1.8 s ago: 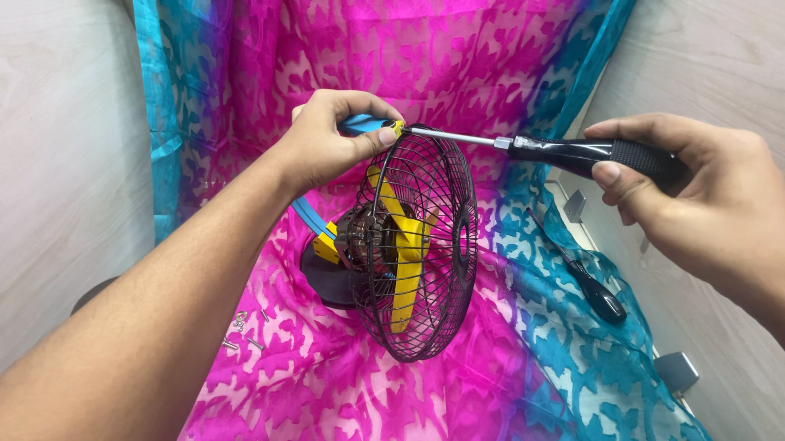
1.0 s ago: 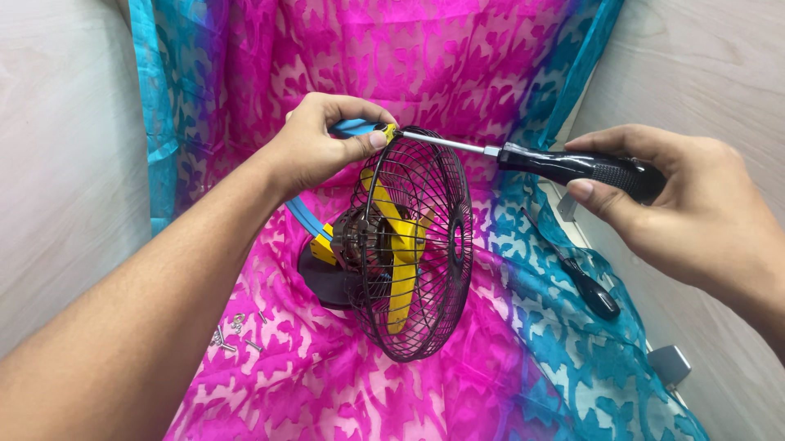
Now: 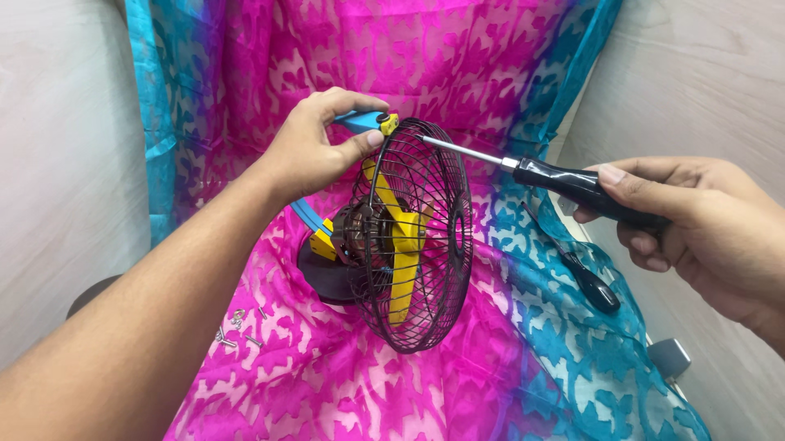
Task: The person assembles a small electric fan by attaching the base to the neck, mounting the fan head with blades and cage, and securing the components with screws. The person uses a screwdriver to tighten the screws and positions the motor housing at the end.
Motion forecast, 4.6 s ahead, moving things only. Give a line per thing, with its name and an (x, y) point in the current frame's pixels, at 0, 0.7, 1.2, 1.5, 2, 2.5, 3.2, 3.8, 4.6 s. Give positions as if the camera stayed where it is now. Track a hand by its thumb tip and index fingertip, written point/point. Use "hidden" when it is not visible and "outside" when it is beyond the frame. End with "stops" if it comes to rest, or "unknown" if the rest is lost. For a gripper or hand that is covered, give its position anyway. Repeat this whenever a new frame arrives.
black-handled screwdriver with silver shaft: (549, 178) (497, 284) (509, 314) (520, 308) (379, 323) (304, 318) (296, 341) (297, 363) (297, 363)
small silver screw: hidden hidden hidden hidden hidden hidden (205, 332) (288, 318) hidden
left hand: (382, 138)/(385, 105) (347, 261)/(302, 223) (365, 370)/(343, 320) (336, 342)/(322, 320) (217, 338)/(219, 324) (201, 335)/(202, 332) (221, 344)/(219, 337) (278, 342)/(280, 331) (368, 319)/(362, 275)
right hand: (607, 170)/(584, 185) (493, 316)/(492, 307) (488, 347)/(481, 333) (482, 344)/(491, 327) (351, 366)/(353, 360) (297, 347)/(309, 327) (289, 356)/(304, 338) (295, 320)/(293, 319) (480, 298)/(471, 298)

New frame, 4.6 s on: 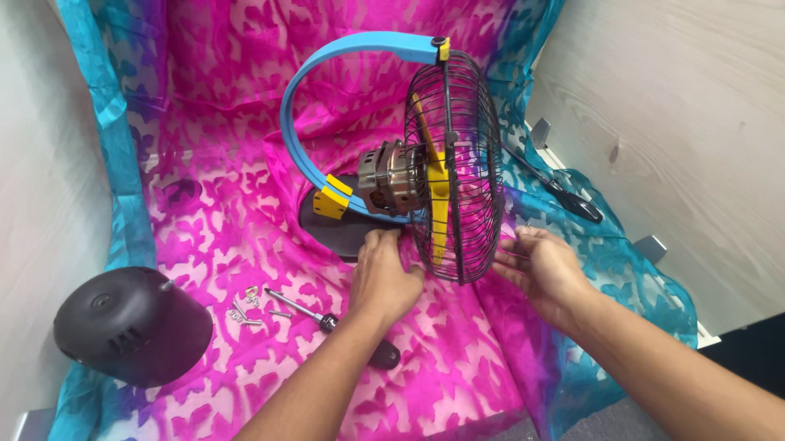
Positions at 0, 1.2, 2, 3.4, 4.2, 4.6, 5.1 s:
small fan with black cage, yellow blades and blue neck: (417, 174) (411, 145) (396, 131) (396, 153) (397, 161) (397, 162) (402, 166)
small silver screw: hidden (513, 200) (488, 182) (473, 192) hidden hidden hidden
left hand: (416, 268)/(396, 226) (445, 217)/(418, 190) (456, 228)/(424, 204) (437, 246)/(408, 212) (437, 245)/(398, 217) (435, 252)/(393, 230) (435, 264)/(400, 236)
right hand: (522, 228)/(512, 230) (509, 201)/(479, 204) (487, 184)/(462, 187) (473, 197)/(448, 198) (467, 209)/(439, 213) stops

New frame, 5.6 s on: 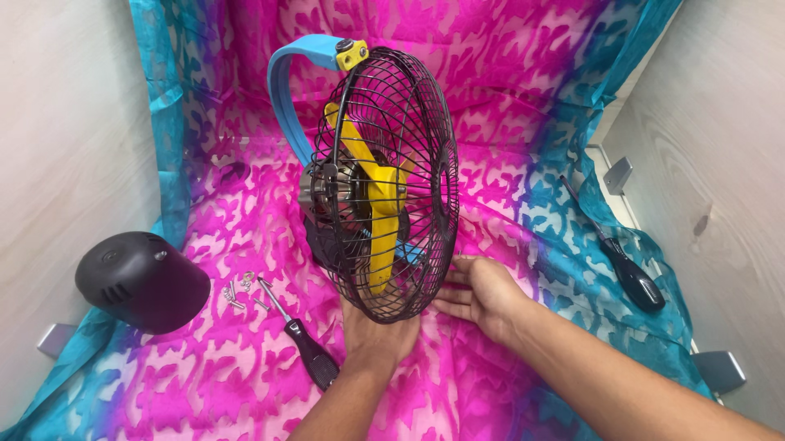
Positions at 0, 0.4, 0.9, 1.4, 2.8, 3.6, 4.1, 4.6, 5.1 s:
small fan with black cage, yellow blades and blue neck: (364, 190) (369, 190) (369, 190) (369, 190) (369, 190) (369, 190) (364, 193) (371, 192) (383, 193)
black motor housing: (142, 282) (142, 282) (142, 282) (145, 270) (314, 196) (322, 192) (319, 194) (312, 194) (326, 202)
left hand: (412, 296)/(400, 268) (409, 300)/(384, 256) (295, 284)/(282, 257) (183, 271)/(97, 230) (270, 173)/(305, 195) (281, 166)/(305, 175) (283, 169)/(307, 177) (281, 172)/(297, 180) (293, 183)/(310, 186)
right hand: (457, 263)/(434, 264) (460, 269)/(457, 273) (406, 337)/(413, 340) (284, 336)/(294, 333) (330, 284)/(335, 293) (528, 249)/(537, 277) (439, 156)/(414, 157) (429, 156)/(411, 162) (442, 155)/(444, 159)

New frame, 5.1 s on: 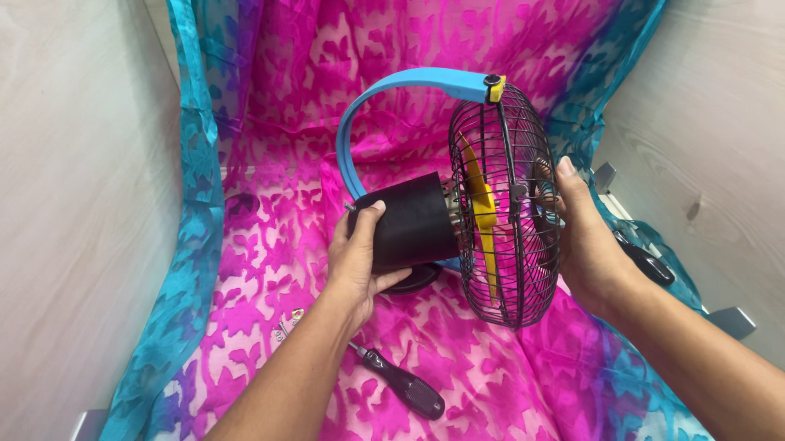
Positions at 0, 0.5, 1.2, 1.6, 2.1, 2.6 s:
left hand: (379, 206)/(368, 208) (389, 208)/(380, 210) (392, 206)/(378, 209) (387, 205)/(379, 209) (380, 207)/(372, 219) (379, 234)/(344, 235)
right hand: (567, 166)/(524, 170) (570, 136)/(517, 160) (559, 127)/(501, 165) (559, 131)/(497, 168) (559, 166)/(509, 188) (573, 211)/(535, 218)

